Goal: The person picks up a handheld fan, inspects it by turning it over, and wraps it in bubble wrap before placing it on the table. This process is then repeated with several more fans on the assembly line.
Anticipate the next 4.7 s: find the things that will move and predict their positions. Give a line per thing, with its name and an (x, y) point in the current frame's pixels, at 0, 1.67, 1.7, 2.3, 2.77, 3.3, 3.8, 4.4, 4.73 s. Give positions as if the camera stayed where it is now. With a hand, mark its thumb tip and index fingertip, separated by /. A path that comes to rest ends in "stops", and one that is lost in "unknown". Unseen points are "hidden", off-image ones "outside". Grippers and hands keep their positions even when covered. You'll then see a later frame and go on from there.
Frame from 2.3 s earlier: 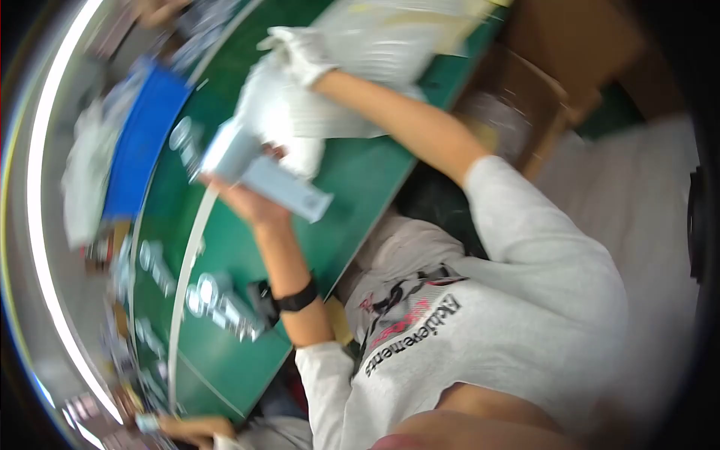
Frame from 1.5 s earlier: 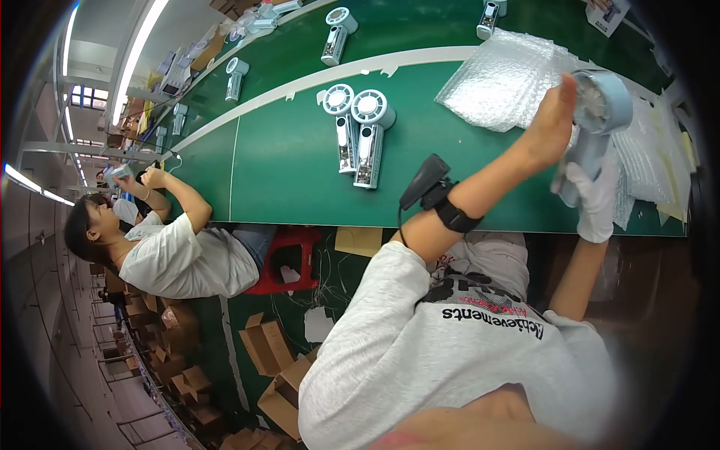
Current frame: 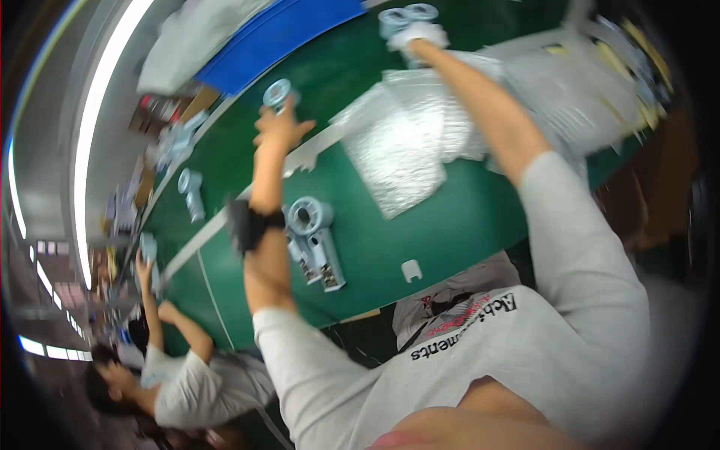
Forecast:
light blue handheld fan: (421, 25) (254, 256) (255, 256) (263, 263) stops
light blue handheld fan: (395, 30) (227, 261) (229, 260) (247, 264) stops
light blue handheld fan: (280, 109) (214, 286) (216, 286) (245, 288) stops
light blue handheld fan: (191, 193) (191, 193) (191, 193) (191, 193) (191, 193) (191, 193) (191, 193) (240, 128) (324, 82)
clear bubble wrap bag: (391, 155) (391, 155) (391, 155) (391, 155) (391, 155) (428, 117) (517, 152) (497, 169) (497, 169)
clear bubble wrap bag: (428, 115) (428, 115) (428, 115) (428, 115) (428, 115) (462, 98) (530, 114) (515, 129) (515, 129)
pile of bubble wrap bags: (551, 101) (551, 101) (551, 101) (551, 101) (551, 101) (536, 105) (585, 110) (579, 116) (579, 116)
left hand: (312, 125)/(289, 92) (199, 276)/(216, 261) (203, 276)/(221, 262) (214, 265)/(202, 269) (413, 220)/(385, 163) (434, 101)/(405, 78) (503, 124)/(470, 94) (240, 130)/(221, 135) (306, 96)/(299, 101)
right hand: (392, 47)/(415, 32) (236, 319)/(224, 285) (238, 320)/(228, 286) (362, 279)/(339, 261) (549, 169)/(567, 135) (654, 99)/(657, 90) (590, 63)/(593, 53) unknown

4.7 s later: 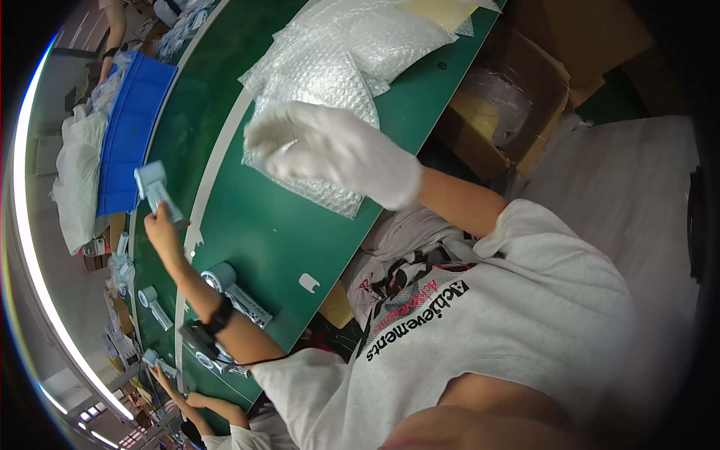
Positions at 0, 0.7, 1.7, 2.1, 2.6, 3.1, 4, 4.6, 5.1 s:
light blue handheld fan: (159, 193) (255, 156) (246, 212) (251, 195) (328, 94) (318, 206) (183, 123) (186, 104) (186, 104)
light blue handheld fan: (154, 307) (154, 307) (154, 307) (154, 307) (154, 307) (154, 307) (159, 249) (198, 206) (209, 206)
clear bubble wrap bag: (306, 174) (306, 174) (306, 174) (306, 174) (290, 182) (261, 209) (179, 123) (184, 105) (184, 105)
left hand: (163, 203)/(165, 208) (288, 190)/(226, 168) (188, 227)/(201, 202) (230, 210)/(237, 178) (323, 198)/(315, 194) (279, 202)/(279, 199) (162, 249)/(151, 258) (229, 210)/(205, 212) (247, 199)/(201, 202)
right hand: (279, 187)/(259, 155) (235, 183)/(212, 122) (274, 254)/(247, 212) (257, 202)/(238, 198) (355, 170)/(318, 93) (358, 225)/(326, 185) (176, 154)/(180, 152) (191, 214)/(169, 166) (214, 224)/(181, 176)

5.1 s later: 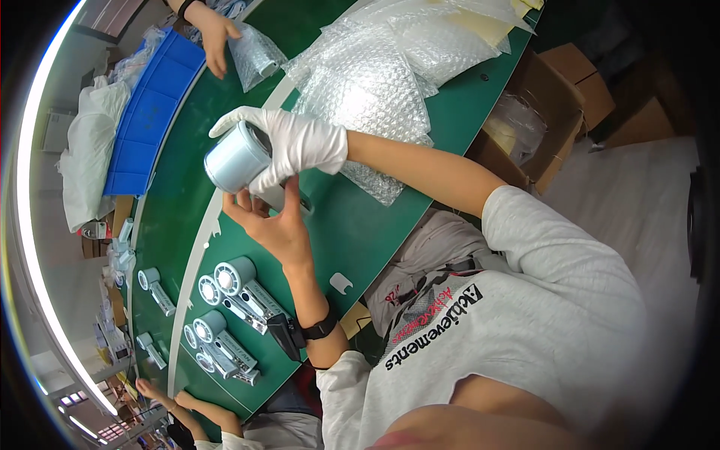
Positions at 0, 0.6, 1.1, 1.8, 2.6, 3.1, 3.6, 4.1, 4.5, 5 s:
light blue handheld fan: (257, 171) (256, 220) (229, 229) (227, 225) (229, 227) (250, 219) (258, 212) (258, 210) (265, 203) (259, 205)
left hand: (288, 179)/(235, 176) (216, 221)/(234, 179) (178, 266)/(192, 210) (167, 285)/(178, 220) (166, 292)/(168, 226) (204, 222)/(225, 190) (215, 205)/(251, 186) (219, 200)/(252, 179) (217, 204)/(254, 179) (216, 220)/(254, 179)
right hand: (252, 197)/(221, 140) (277, 244)/(224, 181) (287, 265)/(252, 236) (290, 271)/(251, 253) (261, 222)/(249, 244) (283, 212)/(273, 187) (519, 7)/outside (516, 11)/outside outside (294, 216)/(278, 186)

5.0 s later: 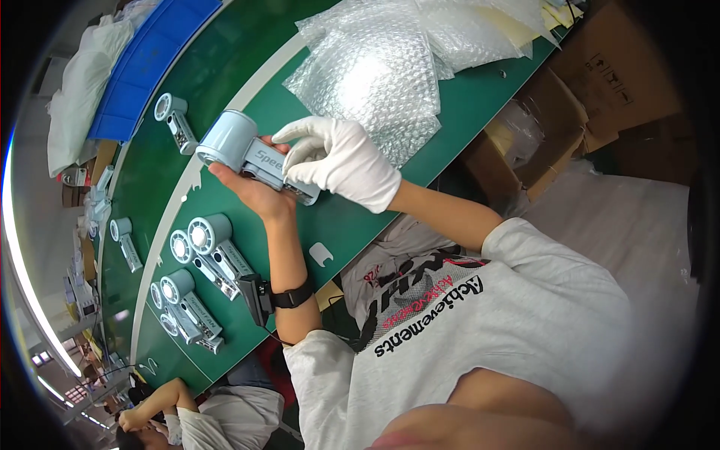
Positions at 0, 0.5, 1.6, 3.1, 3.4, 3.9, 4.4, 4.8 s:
light blue handheld fan: (257, 156) (259, 166) (409, 160) (359, 177) (346, 199) (387, 194) (316, 365) hidden
clear bubble wrap bag: (366, 99) (366, 99) (322, 147) (292, 199) (274, 185) (329, 149) (310, 371) hidden
left hand: (203, 171)/(250, 133) (203, 191)/(249, 131) (367, 143)/(365, 148) (351, 182)/(346, 177) (341, 209)/(337, 208) (375, 214)/(368, 218) (272, 376)/(283, 373) (204, 357)/(202, 356)
right hand: (291, 175)/(279, 140) (284, 200)/(272, 137) (432, 195)/(433, 147) (386, 199)/(368, 165) (376, 235)/(366, 210) (407, 200)/(368, 184) (365, 344)/(317, 360) (315, 128)/(279, 112)

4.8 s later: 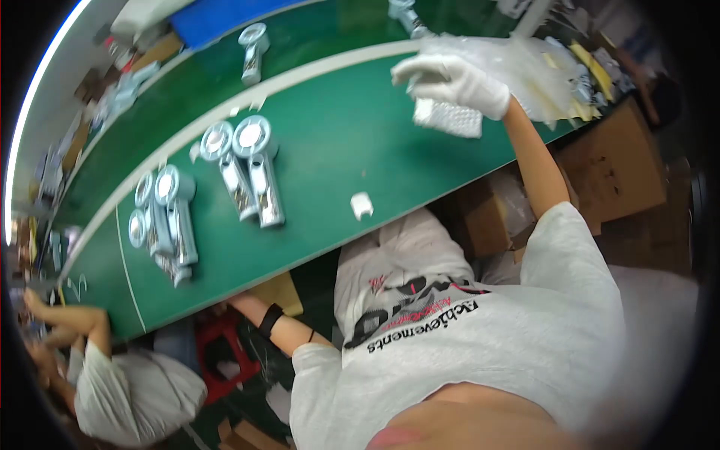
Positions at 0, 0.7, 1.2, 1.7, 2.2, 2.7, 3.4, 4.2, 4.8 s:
light blue handheld fan: (407, 16) (417, 11) (381, 32) (397, 29) (348, 89) (401, 94) (369, 111) (316, 102) (327, 91)
light blue handheld fan: (253, 52) (253, 52) (289, 40) (290, 96) (313, 109) stops
left hand: (142, 304)/(141, 302) (282, 297)/(283, 290) (295, 48)/(270, 23) (285, 122)/(264, 100) (328, 66)/(369, 71) (386, 93)/(399, 99) (335, 87)/(351, 71) (257, 89)/(287, 72) (270, 79)/(299, 53)
right hand: (419, 97)/(398, 73) (395, 18)/(402, 14) (395, 32)/(370, 29) (412, 37)/(388, 24) (390, 68)/(360, 68) (396, 66)/(373, 49) (376, 117)/(355, 68) (345, 167)/(325, 117) (372, 100)/(326, 108)

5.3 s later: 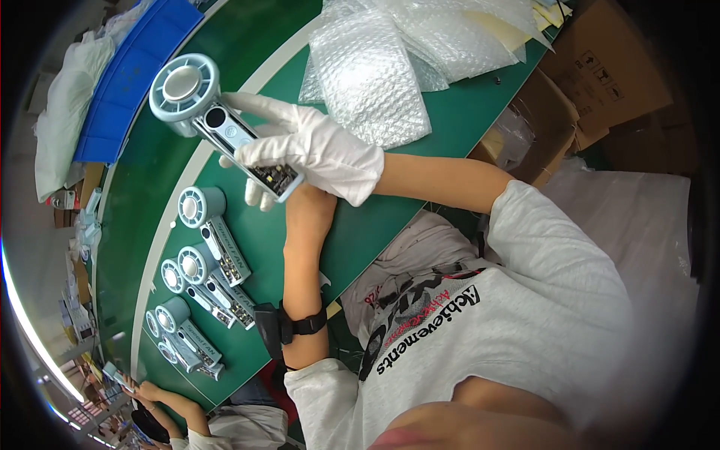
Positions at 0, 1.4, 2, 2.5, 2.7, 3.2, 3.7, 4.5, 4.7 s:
light blue handheld fan: (223, 126) (319, 171) (230, 83) (231, 50) (231, 50) (231, 50) hidden hidden hidden
light blue handheld fan: (214, 234) (214, 234) (214, 234) (230, 197) (252, 163) (243, 148) (249, 215) (204, 225) (194, 237)
clear bubble wrap bag: (371, 88) (251, 144) (223, 79) (229, 50) (229, 50) (229, 50) hidden hidden hidden
left hand: (331, 178)/(321, 155) (261, 163)/(266, 161) (261, 153)/(249, 144) (232, 177)/(181, 160) (263, 154)/(199, 135) (288, 161)/(214, 152) (192, 224)/(219, 164) (164, 223)/(181, 175) (157, 238)/(167, 191)
right hand: (248, 140)/(225, 109) (355, 196)/(346, 154) (244, 75)/(236, 76) (211, 157)/(212, 134) (216, 146)/(212, 124) (225, 145)/(202, 111) (250, 230)/(198, 178) (247, 245)/(215, 239) (247, 268)/(203, 232)

